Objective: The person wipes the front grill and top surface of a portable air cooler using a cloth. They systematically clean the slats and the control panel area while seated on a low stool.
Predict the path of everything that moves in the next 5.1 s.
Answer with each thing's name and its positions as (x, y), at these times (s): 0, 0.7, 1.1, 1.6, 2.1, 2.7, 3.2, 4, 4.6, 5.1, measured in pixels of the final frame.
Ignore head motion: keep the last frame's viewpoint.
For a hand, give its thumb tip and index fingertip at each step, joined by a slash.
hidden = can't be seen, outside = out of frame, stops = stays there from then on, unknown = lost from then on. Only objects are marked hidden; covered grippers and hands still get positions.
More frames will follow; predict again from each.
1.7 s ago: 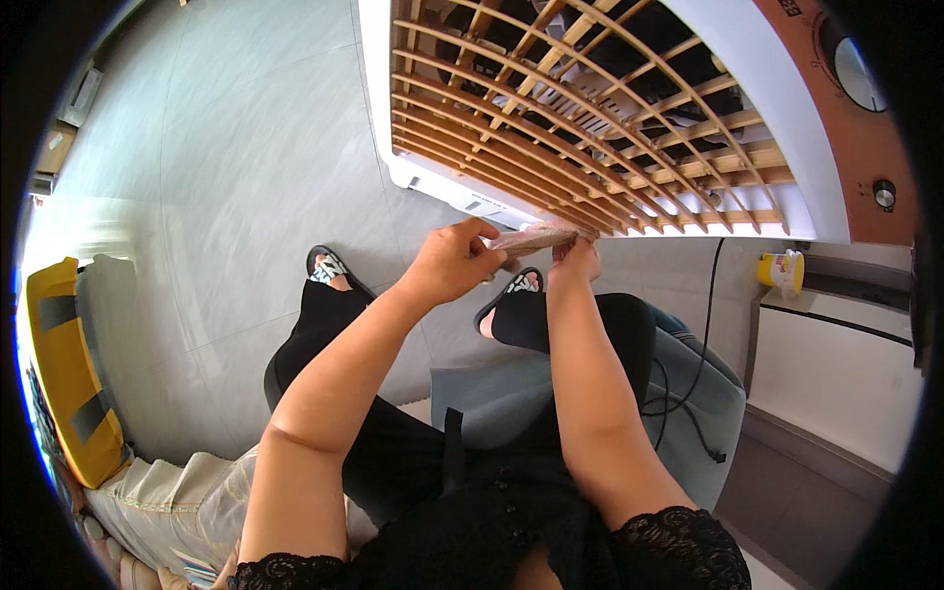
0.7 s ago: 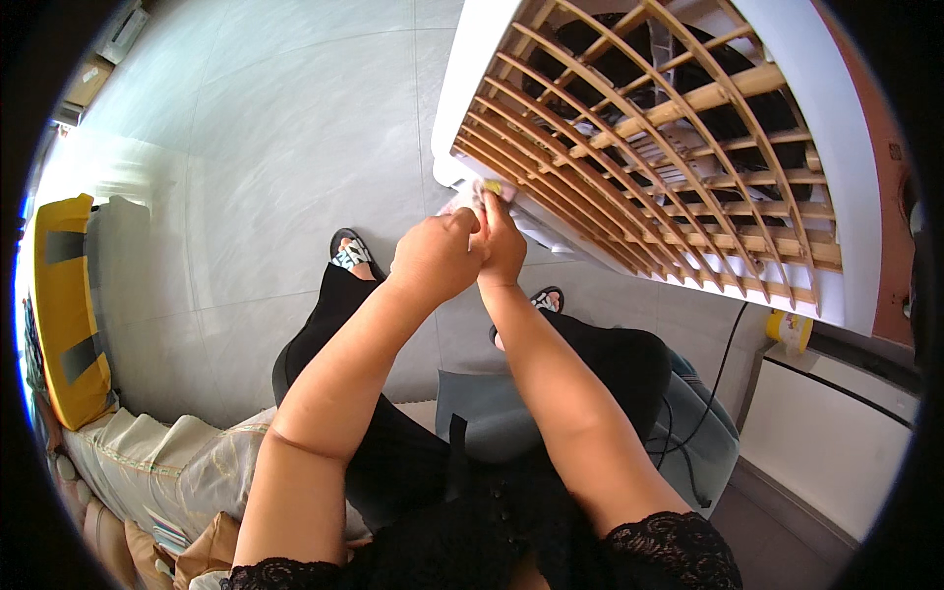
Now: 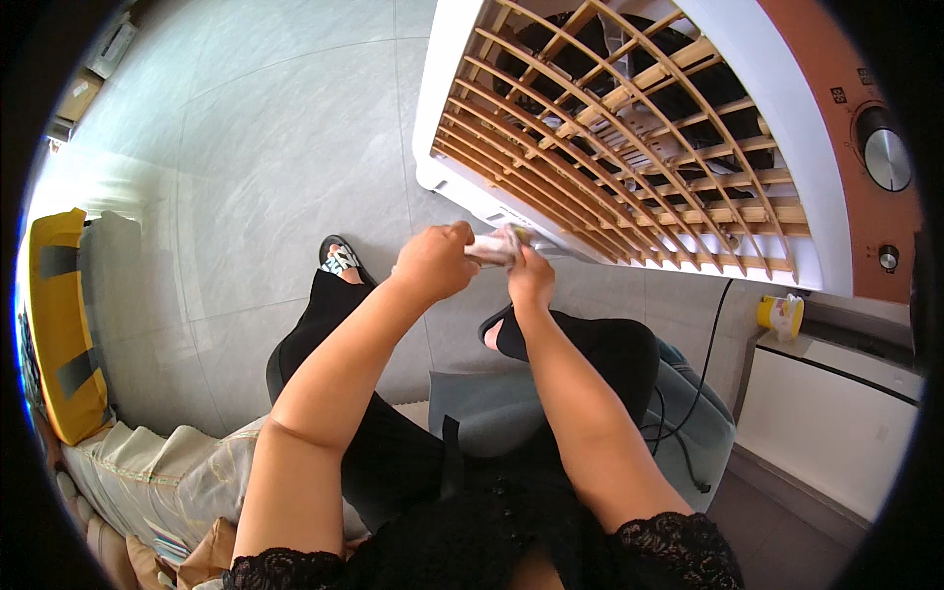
pink cleaning cloth: (499, 246) (626, 315) (697, 412) (887, 269) (757, 263) (809, 332) (880, 129) (909, 265) hidden (817, 355)
white and copper portable air cooler: (634, 147) (634, 147) (634, 147) (728, 108) (735, 129) (761, 141) (719, 86) (707, 221) (708, 189) (694, 245)
left hand: (468, 267)/(460, 245) (540, 367)/(535, 342) (700, 412)/(709, 389) unknown
right hand: (512, 256)/(511, 245) (701, 319)/(674, 283) (679, 445)/(690, 363) (862, 282)/(893, 274) (756, 262)/(769, 247) (813, 332)/(820, 319) unknown

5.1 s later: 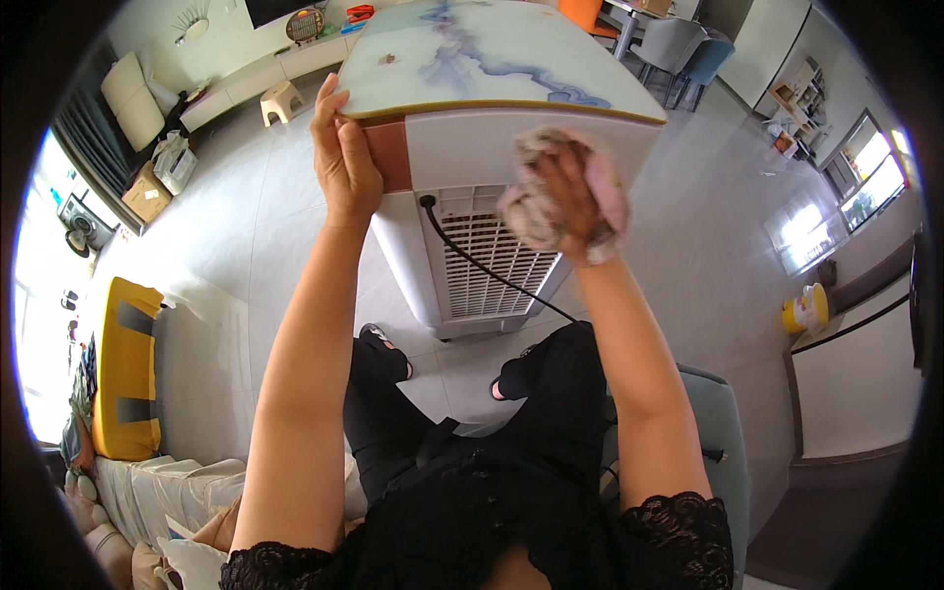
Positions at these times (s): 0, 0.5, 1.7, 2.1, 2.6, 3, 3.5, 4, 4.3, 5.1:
pink cleaning cloth: (563, 192) (569, 205) (474, 202) (519, 230) (556, 226) (539, 214) (542, 213) (580, 213) (586, 213) (497, 222)
white and copper portable air cooler: (487, 199) (475, 169) stops
left hand: (348, 121)/(345, 91) (344, 94)/(338, 63) (335, 99)/(337, 72) (339, 98)/(341, 71) (335, 96)/(340, 70) (330, 97)/(336, 71) stops
right hand: (534, 196)/(532, 156) (542, 210)/(542, 185) (441, 229)/(439, 216) (499, 248)/(494, 225) (532, 225)/(545, 206) (541, 213)/(551, 183) (507, 219)/(518, 185) (548, 208)/(576, 194) (564, 205)/(587, 188) (495, 234)/(505, 212)

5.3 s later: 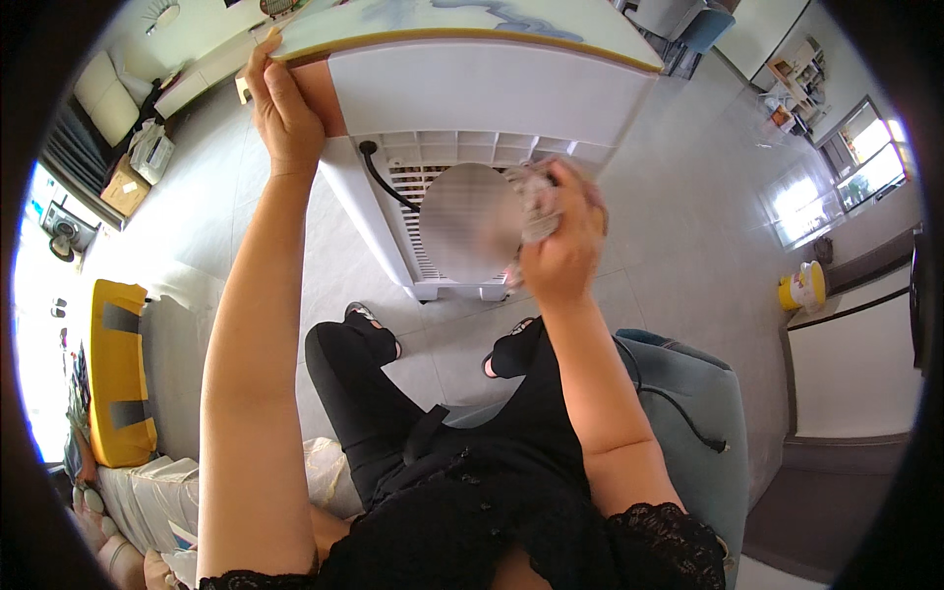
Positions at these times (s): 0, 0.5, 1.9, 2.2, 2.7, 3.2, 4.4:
pink cleaning cloth: (537, 209) (454, 194) (426, 180) (459, 199) (440, 227) (412, 200) (540, 234)
right hand: (528, 210)/(536, 185) (430, 214)/(436, 177) (449, 184)/(441, 167) (474, 195)/(466, 171) (447, 204)/(444, 191) (419, 203)/(424, 180) (556, 225)/(573, 208)

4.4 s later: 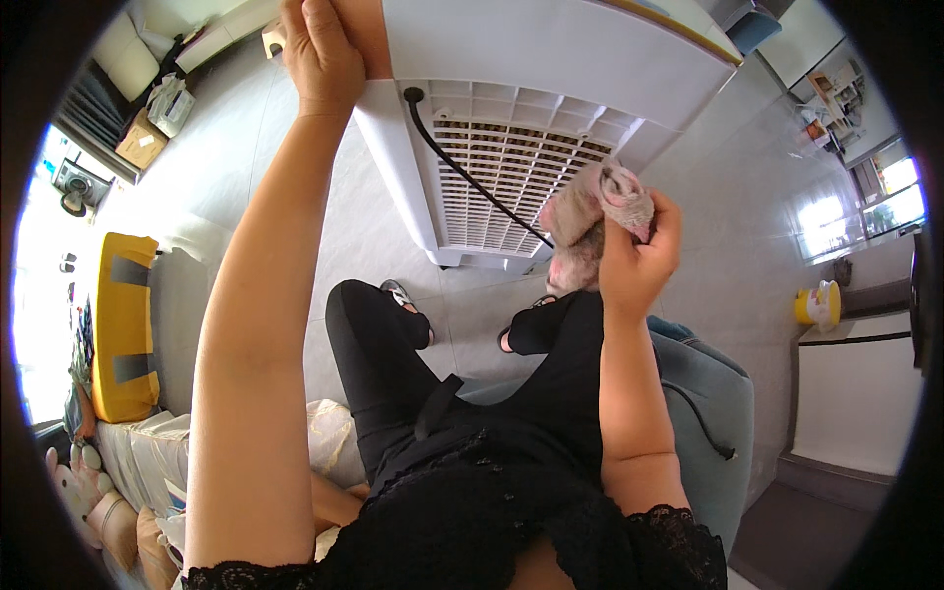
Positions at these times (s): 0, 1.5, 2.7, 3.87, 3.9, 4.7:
pink cleaning cloth: (593, 214) (526, 138) (452, 219) (449, 227) (447, 226) (406, 178)
black power cord: (479, 189) (637, 71) (593, 135) (600, 141) (599, 140) (563, 116)
left hand: (309, 2)/outside (527, 167)/(533, 130) (461, 231)/(460, 207) (446, 238)/(434, 221) (445, 235)/(433, 218) (397, 185)/(383, 163)
right hand: (610, 206)/(631, 191) (632, 72)/(637, 102) (595, 144)/(592, 143) (606, 149)/(608, 143) (602, 147)/(604, 140) (551, 144)/(558, 122)

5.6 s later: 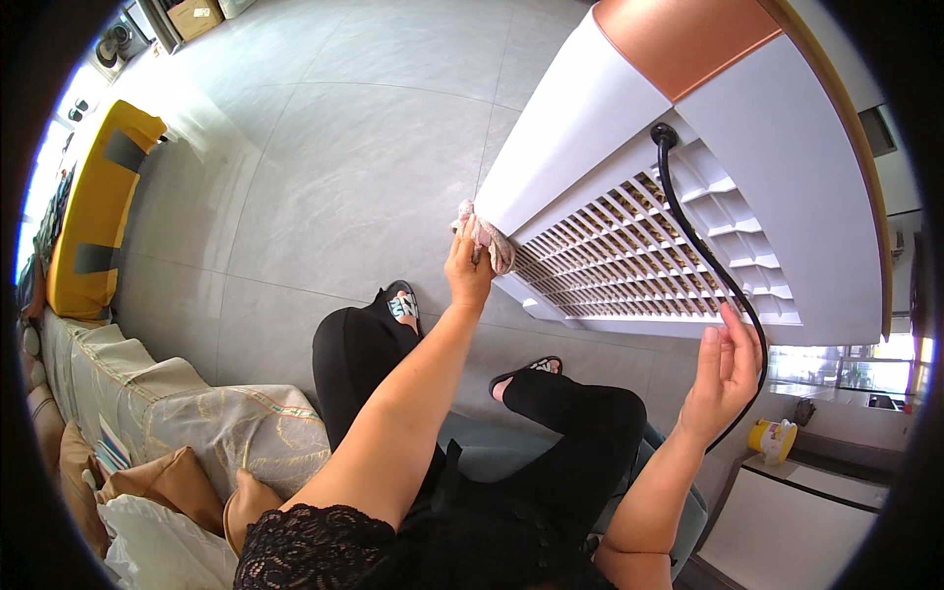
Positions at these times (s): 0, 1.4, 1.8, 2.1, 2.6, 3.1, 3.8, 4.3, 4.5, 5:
pink cleaning cloth: (487, 239) (524, 255) (599, 265) (586, 239) (627, 276) (670, 284) (689, 311) (704, 292) (626, 219) (578, 207)
black power cord: (723, 276) (735, 291) (736, 293) (739, 294) (738, 300) (742, 298) (765, 310) (767, 317) (765, 318) (757, 312)
left hand: (480, 248)/(473, 219) (532, 260)/(506, 243) (609, 275)/(597, 258) (604, 260)/(594, 241) (628, 275)/(617, 258) (679, 296)/(675, 273) (693, 312)/(682, 285) (697, 297)/(692, 266) (642, 216)/(618, 195) (597, 216)/(581, 202)
right hand: (711, 326)/(725, 305) (703, 331)/(715, 310) (706, 329)/(718, 307) (710, 326)/(719, 303) (710, 328)/(719, 307) (732, 330)/(730, 308) (763, 345)/(768, 326) (763, 348)/(776, 315) (760, 347)/(776, 314) (751, 340)/(766, 309)

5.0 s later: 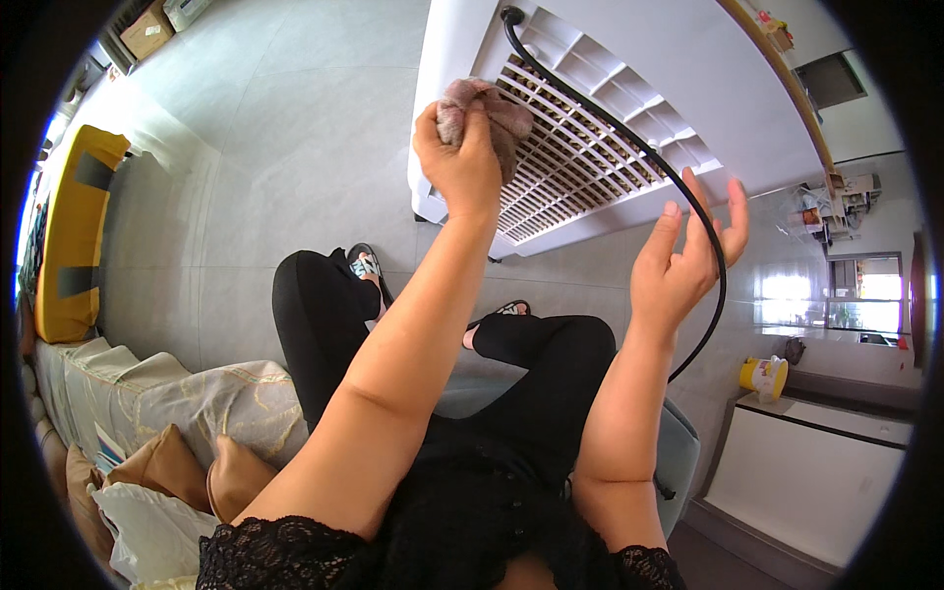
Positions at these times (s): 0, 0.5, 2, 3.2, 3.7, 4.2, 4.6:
pink cleaning cloth: (487, 121) (507, 175) (540, 241) (503, 206) (516, 223) (506, 202) (522, 242)
black power cord: (676, 177) (656, 170) (630, 155) (632, 163) (633, 168) stops
left hand: (505, 125)/(490, 117) (506, 183)/(489, 164) (531, 244)/(522, 230) (494, 175)/(492, 184) (506, 197)/(509, 203) (499, 177)/(499, 183) (516, 198)/(514, 208)
right hand: (677, 206)/(685, 173) (663, 204)/(670, 175) (629, 193)/(639, 169) (622, 191)/(642, 168) stops

